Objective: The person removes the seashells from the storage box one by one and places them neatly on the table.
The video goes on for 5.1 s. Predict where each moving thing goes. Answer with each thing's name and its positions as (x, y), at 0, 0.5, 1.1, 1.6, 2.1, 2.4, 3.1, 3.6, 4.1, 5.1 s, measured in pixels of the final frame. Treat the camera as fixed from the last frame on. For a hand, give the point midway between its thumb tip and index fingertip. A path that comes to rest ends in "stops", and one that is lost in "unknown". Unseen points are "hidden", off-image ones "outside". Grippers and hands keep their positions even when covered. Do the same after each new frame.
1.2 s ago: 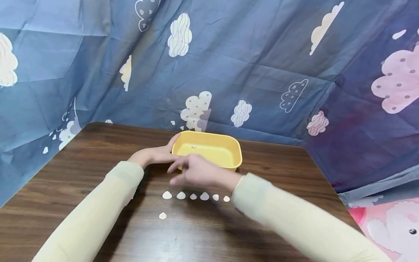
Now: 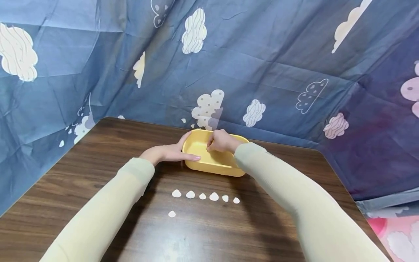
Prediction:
small white seashell: hidden hidden (209, 129) (199, 148) (191, 183) (188, 201) (188, 214) stops
right hand: (214, 148) (222, 134) (215, 134) (203, 150) (196, 186) (194, 204) (194, 216) (195, 216) (194, 217) (235, 154)

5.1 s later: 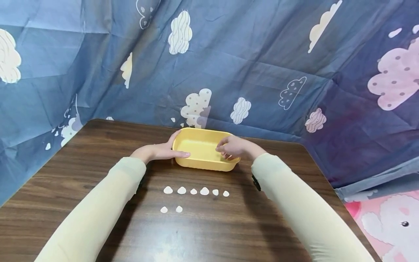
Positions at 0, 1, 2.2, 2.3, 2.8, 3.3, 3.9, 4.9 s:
left hand: (191, 141) (191, 141) (186, 136) (184, 138) (174, 137) (170, 140) (172, 136) (185, 140)
right hand: (223, 150) (193, 154) (231, 153) (235, 155) (248, 146) (249, 149) (252, 143) (240, 149)

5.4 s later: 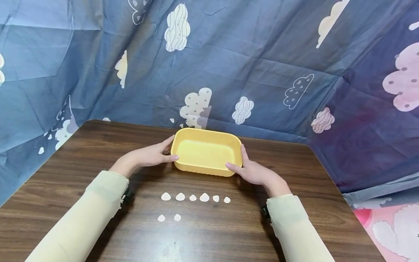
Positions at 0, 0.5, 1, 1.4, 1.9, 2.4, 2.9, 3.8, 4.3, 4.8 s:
small white seashell: hidden hidden hidden (197, 157) (197, 157) (197, 159) (198, 156) (204, 143) (201, 151) (192, 198)
right hand: (242, 153) (220, 161) (225, 163) (213, 158) (202, 158) (202, 160) (205, 156) (208, 143) (205, 151) (197, 198)

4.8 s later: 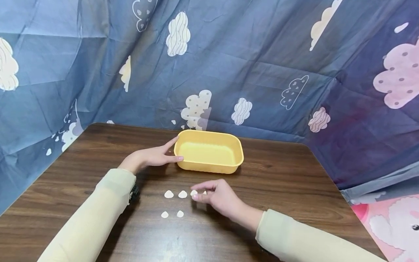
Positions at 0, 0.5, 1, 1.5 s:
small white seashell: (194, 194) (193, 215) stops
right hand: (198, 194) (196, 216) stops

